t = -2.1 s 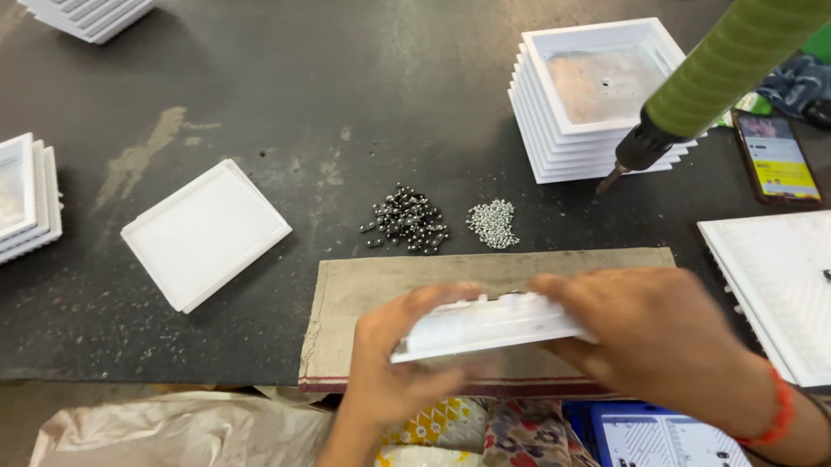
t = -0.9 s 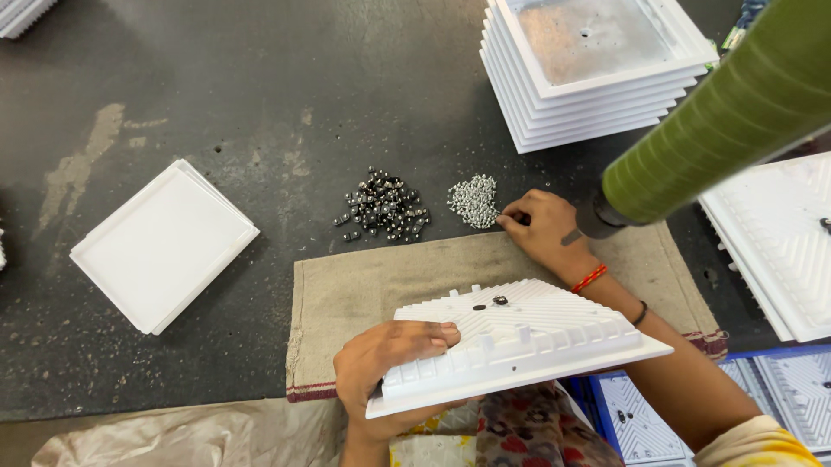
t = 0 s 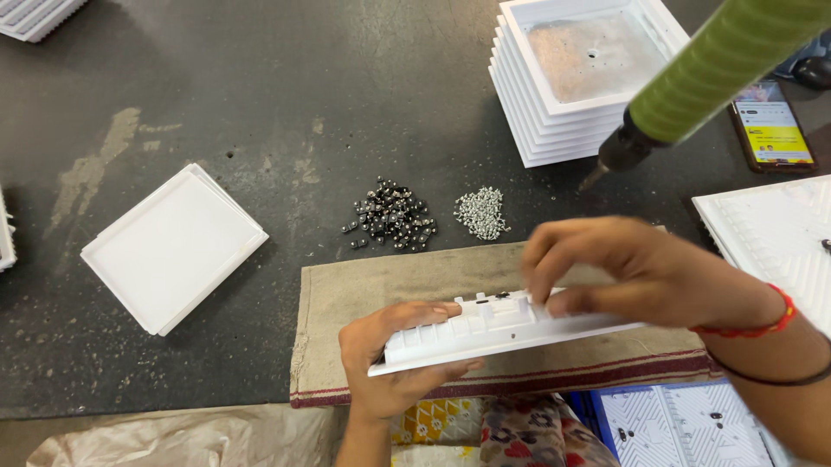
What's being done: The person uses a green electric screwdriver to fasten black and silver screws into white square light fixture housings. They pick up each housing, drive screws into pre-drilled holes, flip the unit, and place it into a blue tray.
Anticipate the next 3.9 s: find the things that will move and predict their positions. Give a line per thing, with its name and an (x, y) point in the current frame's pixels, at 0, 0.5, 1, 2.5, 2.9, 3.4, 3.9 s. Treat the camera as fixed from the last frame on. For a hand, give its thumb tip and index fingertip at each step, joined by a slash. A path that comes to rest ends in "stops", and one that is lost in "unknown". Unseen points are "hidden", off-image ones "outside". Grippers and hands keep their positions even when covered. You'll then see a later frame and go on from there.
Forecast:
white square light housing with diffuser cover: (506, 331) (489, 338) (487, 343) (466, 319) (463, 316) (493, 322) (575, 364)
green electric screwdriver: (714, 71) (714, 71) (714, 71) (712, 154) (696, 139) (786, 38) (756, 44)
small silver screw: (507, 271) (506, 325) hidden (504, 307) (505, 302) (497, 307) hidden
left hand: (473, 360)/(441, 311) (469, 358)/(437, 309) (467, 356)/(437, 310) (463, 333)/(434, 294) (465, 321)/(439, 286) (457, 331)/(428, 289) (424, 344)/(421, 314)
right hand: (561, 304)/(553, 307) (516, 335)/(513, 329) (522, 335)/(513, 315) (609, 212)/(642, 138) (565, 207)/(601, 128) (736, 61)/(729, 28) (610, 404)/(604, 337)

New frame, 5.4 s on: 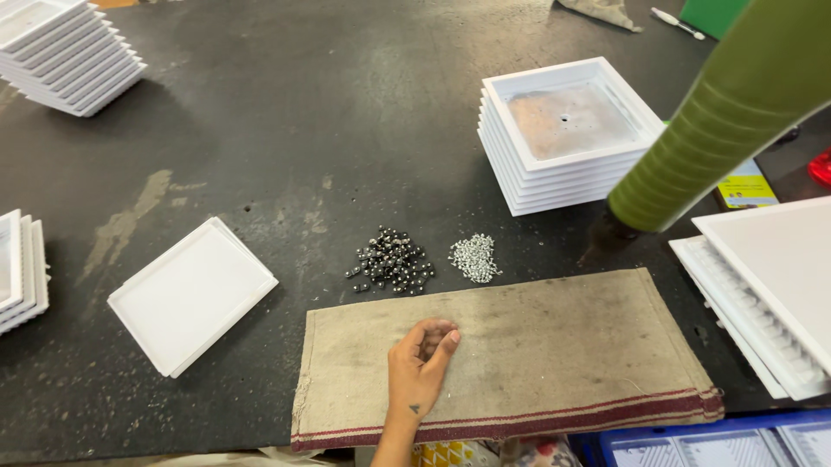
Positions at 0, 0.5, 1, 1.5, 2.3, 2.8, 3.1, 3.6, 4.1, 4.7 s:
left hand: (454, 334)/(451, 329) (455, 335)/(451, 330) (454, 337)/(450, 331) (506, 212)/(498, 200) (592, 162)/(579, 149) (558, 197)/(571, 141) (565, 161)/(571, 150) (592, 170)/(589, 145) (601, 166)/(589, 147) (566, 159)/(564, 148)
right hand: (824, 316)/(825, 311) (733, 330)/(741, 328) (573, 324)/(580, 311) (588, 321)/(593, 313) (588, 320)/(592, 311) (597, 321)/(601, 314) (593, 319)/(597, 311) stops

